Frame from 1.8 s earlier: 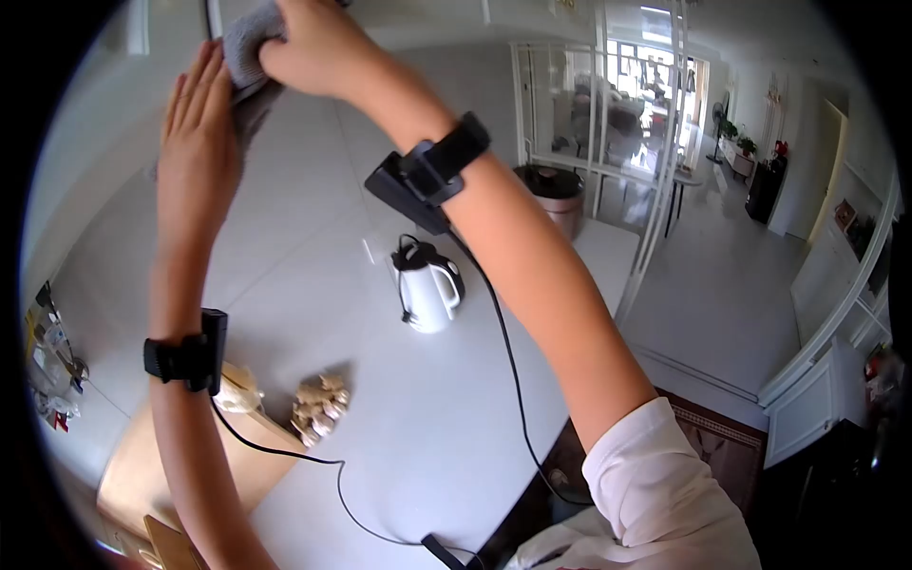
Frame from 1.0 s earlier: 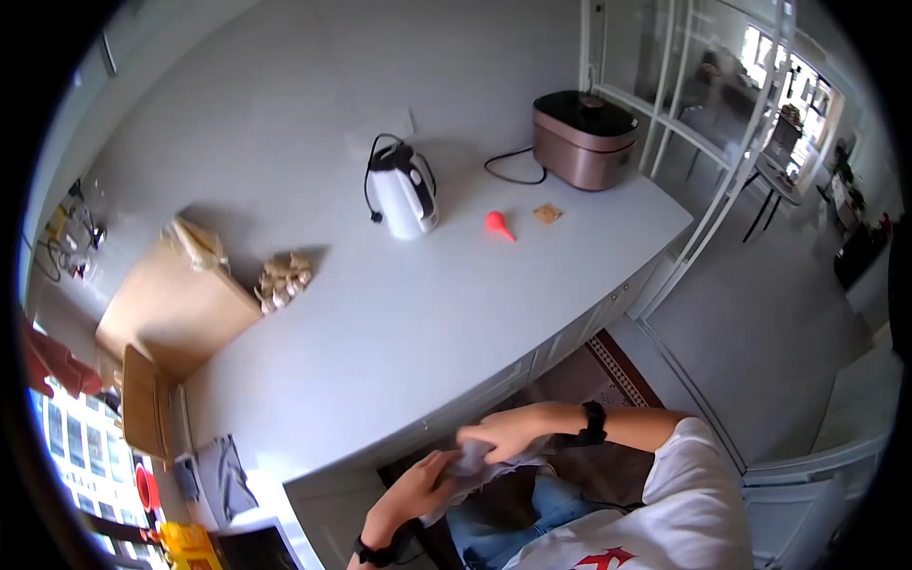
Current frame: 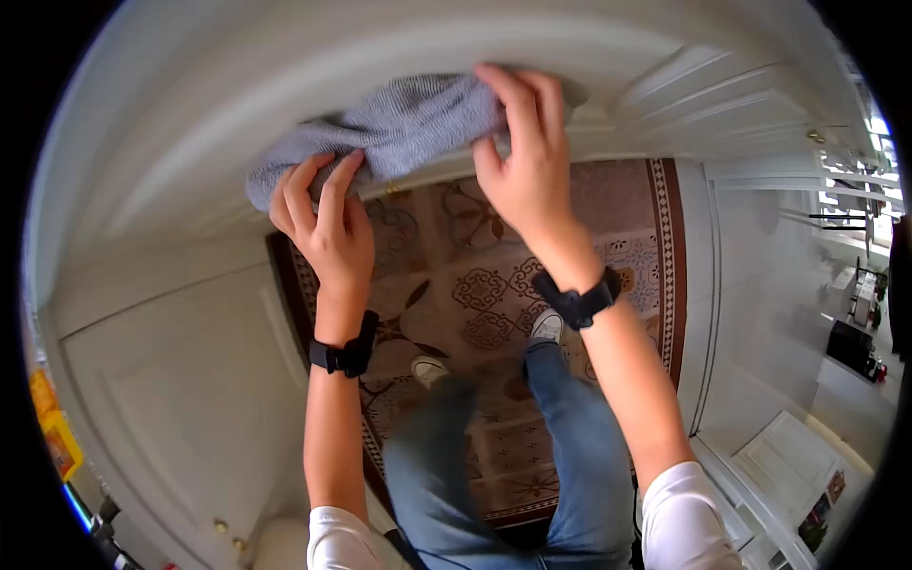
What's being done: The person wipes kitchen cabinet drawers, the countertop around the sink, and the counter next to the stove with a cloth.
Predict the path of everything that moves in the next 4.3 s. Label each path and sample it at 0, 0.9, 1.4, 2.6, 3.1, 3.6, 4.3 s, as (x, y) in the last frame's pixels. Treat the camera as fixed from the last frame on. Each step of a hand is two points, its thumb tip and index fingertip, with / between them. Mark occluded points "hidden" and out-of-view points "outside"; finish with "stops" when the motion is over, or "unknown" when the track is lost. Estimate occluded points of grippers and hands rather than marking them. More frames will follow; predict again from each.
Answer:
gray cleaning cloth: (406, 125) (421, 148) (499, 151) (425, 136) (554, 132) (434, 128) (483, 142)
left hand: (338, 192)/(355, 154) (413, 187)/(401, 168) (457, 160)/(464, 154) (370, 170)/(343, 165) (497, 168)/(507, 143) (423, 168)/(388, 150) (450, 159)/(415, 132)
right hand: (490, 127)/(485, 70) (402, 184)/(386, 182) (506, 152)/(525, 115) (411, 152)/(437, 128) (578, 102)/(645, 98) (409, 165)/(411, 123) (538, 116)/(560, 89)

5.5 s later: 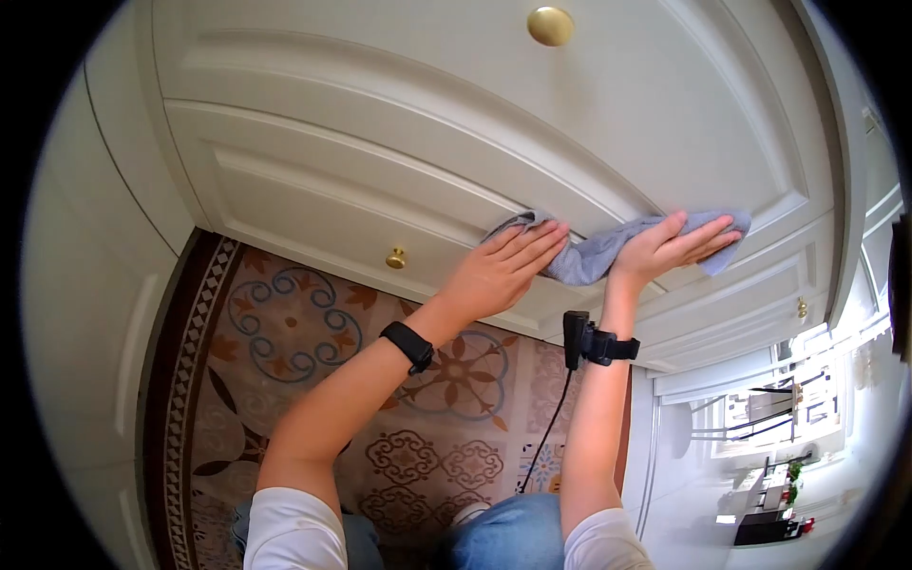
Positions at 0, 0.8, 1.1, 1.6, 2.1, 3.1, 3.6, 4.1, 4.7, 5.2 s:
gray cleaning cloth: (606, 249) (588, 237) (631, 263) (559, 237) (492, 238) (511, 268) (569, 311) (527, 329) (450, 319) (436, 282)
left hand: (530, 270)/(562, 238) (503, 254)/(550, 234) (559, 254)/(605, 232) (490, 301)/(517, 286) (450, 263)/(476, 252) (474, 269)/(507, 253) (533, 303)/(571, 292) (497, 313)/(526, 305) (429, 294)/(457, 288) (384, 248)/(401, 232)
right hand: (681, 212)/(730, 218) (592, 217)/(629, 180) (688, 237)/(729, 233) (530, 251)/(551, 219) (494, 263)/(485, 228) (521, 291)/(515, 264) (581, 330)/(590, 302) (541, 352)/(550, 322) (477, 327)/(489, 304) (487, 283)/(485, 242)

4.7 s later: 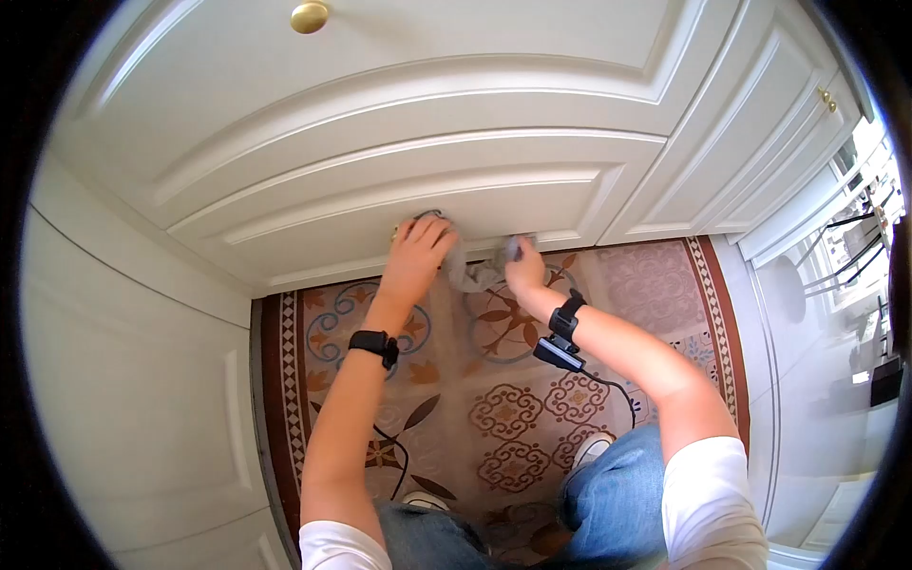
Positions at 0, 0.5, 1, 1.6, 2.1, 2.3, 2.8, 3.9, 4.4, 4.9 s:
gray cleaning cloth: (475, 265) (419, 239) (489, 115) (425, 194) (429, 204) (413, 205) (394, 226) (396, 222) (450, 138) (434, 186)
left hand: (433, 252)/(452, 235) (373, 235)/(377, 215) (391, 151)/(401, 103) (423, 250)/(434, 229) (420, 241)/(420, 219) (395, 233)/(390, 217) (392, 242)/(389, 240) (371, 244)/(374, 227) (428, 122)/(447, 89) (433, 215)/(420, 193)
right hand: (512, 261)/(516, 235) (456, 217)/(429, 185) (528, 63)/(550, 7) (445, 234)/(419, 206) (439, 236)/(414, 206) (433, 240)/(405, 213) (415, 248)/(398, 238) (417, 241)/(401, 231) (452, 133)/(460, 93) (437, 221)/(423, 193)

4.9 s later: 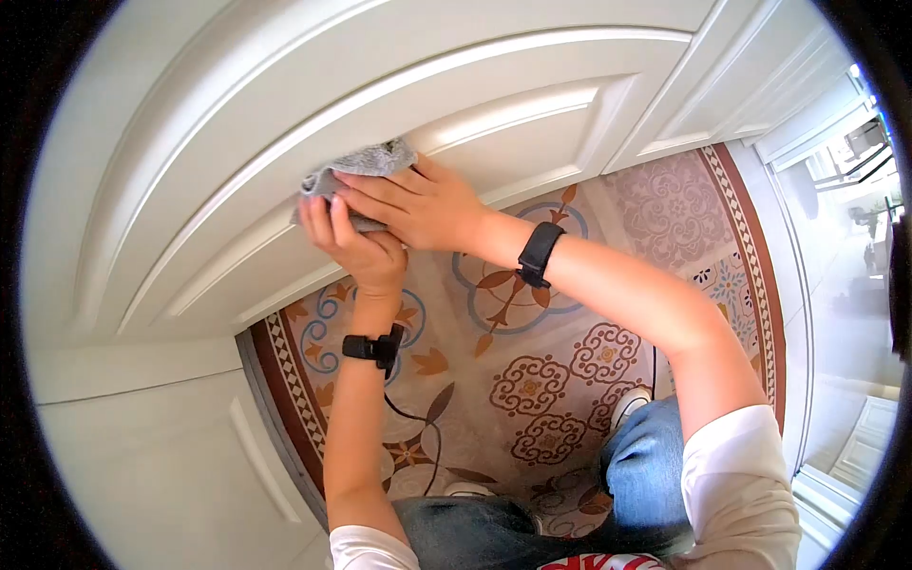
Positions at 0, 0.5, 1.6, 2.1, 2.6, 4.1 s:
gray cleaning cloth: (353, 174) (358, 194) (323, 153) (355, 192) (348, 162) (205, 1)
left hand: (365, 214)/(335, 194) (336, 213)/(350, 163) (357, 197)/(295, 189) (399, 249)/(345, 214) (383, 225)/(340, 164) (281, 185)/(242, 173)
right hand: (375, 218)/(337, 193) (375, 213)/(328, 183) (331, 211)/(317, 205) (392, 224)/(360, 220) (392, 177)/(345, 163) unknown

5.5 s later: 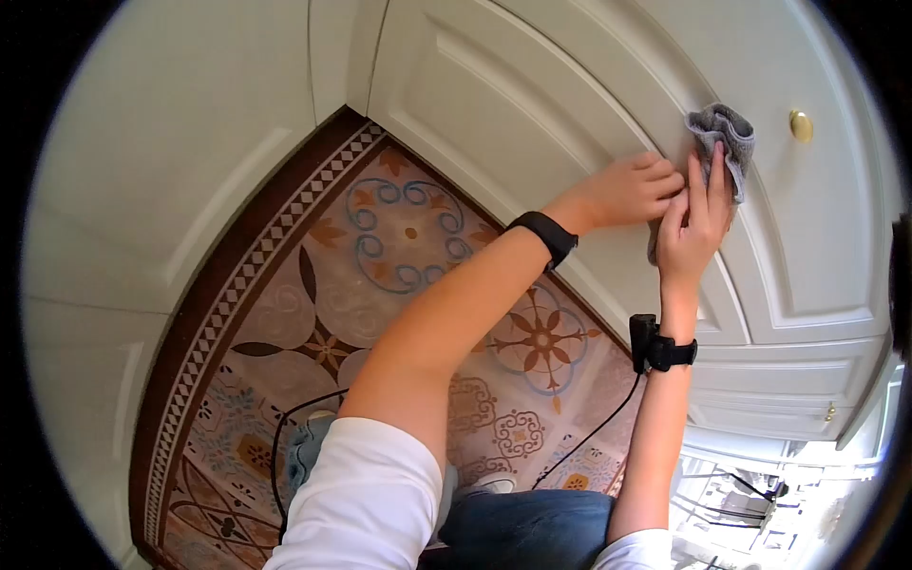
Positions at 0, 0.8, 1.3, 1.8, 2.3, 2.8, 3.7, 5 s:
gray cleaning cloth: (717, 160) (570, 149) (538, 126) (488, 97) (425, 75) (427, 126) (585, 306) (708, 200)
left hand: (660, 202)/(668, 199) (520, 108)/(532, 94) (492, 97)/(496, 79) (439, 91)/(435, 73) (418, 105)/(392, 87) (400, 130)/(393, 122) (553, 312)/(555, 298) (596, 215)/(631, 213)
right hand: (687, 192)/(691, 154) (552, 199)/(554, 166) (530, 180)/(529, 149) (489, 143)/(481, 122) (432, 113)/(423, 91) (429, 164)/(423, 136) (609, 327)/(596, 308) (712, 223)/(740, 182)

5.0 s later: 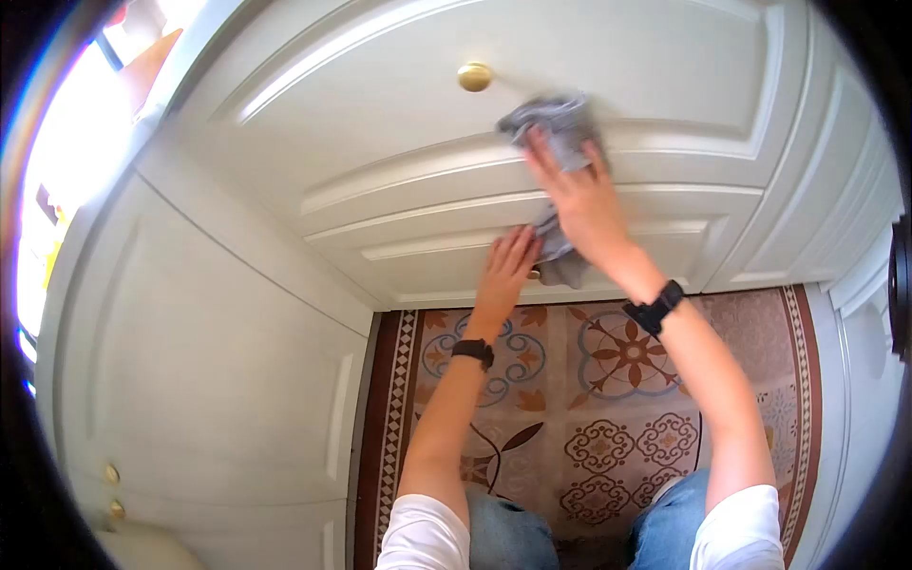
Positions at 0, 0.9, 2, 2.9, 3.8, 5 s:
gray cleaning cloth: (559, 171) (534, 211) hidden hidden hidden (133, 112)
left hand: (522, 264)/(537, 239) (559, 280)/(541, 243) unknown
right hand: (564, 190)/(528, 150) (541, 235)/(535, 224) unknown

